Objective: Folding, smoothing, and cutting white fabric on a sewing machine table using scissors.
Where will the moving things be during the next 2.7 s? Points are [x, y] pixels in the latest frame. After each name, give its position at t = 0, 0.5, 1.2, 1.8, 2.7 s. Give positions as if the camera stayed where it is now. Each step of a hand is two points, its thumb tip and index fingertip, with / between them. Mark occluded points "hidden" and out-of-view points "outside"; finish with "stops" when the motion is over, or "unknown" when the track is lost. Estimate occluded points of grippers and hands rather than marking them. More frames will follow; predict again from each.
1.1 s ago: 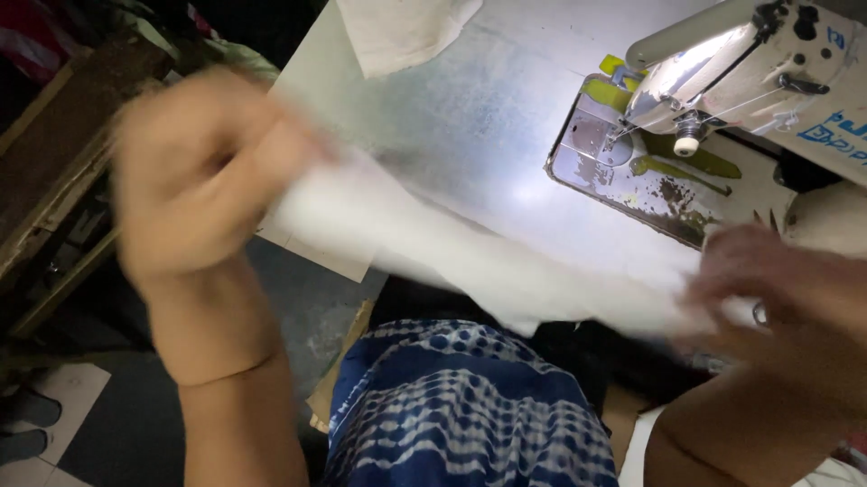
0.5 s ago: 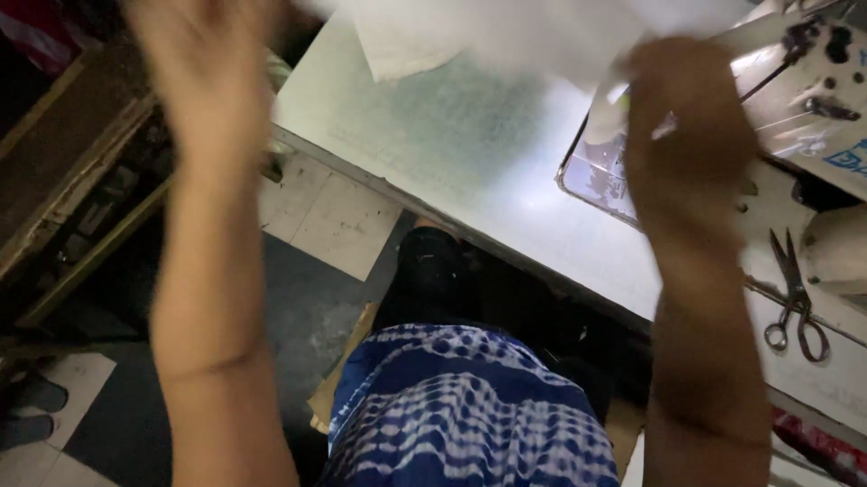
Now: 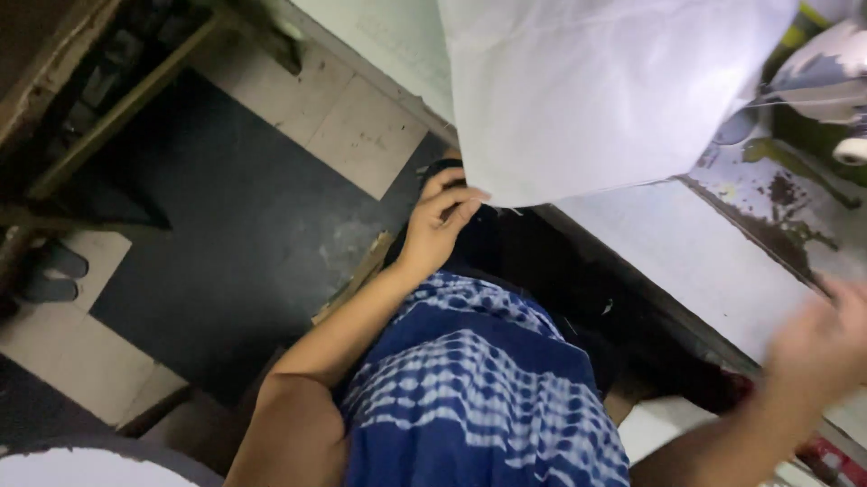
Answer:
large white fabric piece: [603, 81] [590, 98] stops
dark metal scissors: [857, 352] [813, 334] [809, 401] [535, 266] [531, 266]
left hand: [474, 202]/[485, 198] [469, 180]/[478, 181] [478, 171]/[495, 183] [509, 202]/[506, 209] [500, 198]/[496, 212]
right hand: [826, 300]/[820, 272] [795, 383]/[812, 363] [768, 404]/[769, 403] [531, 291]/[531, 301] [524, 296]/[530, 300]

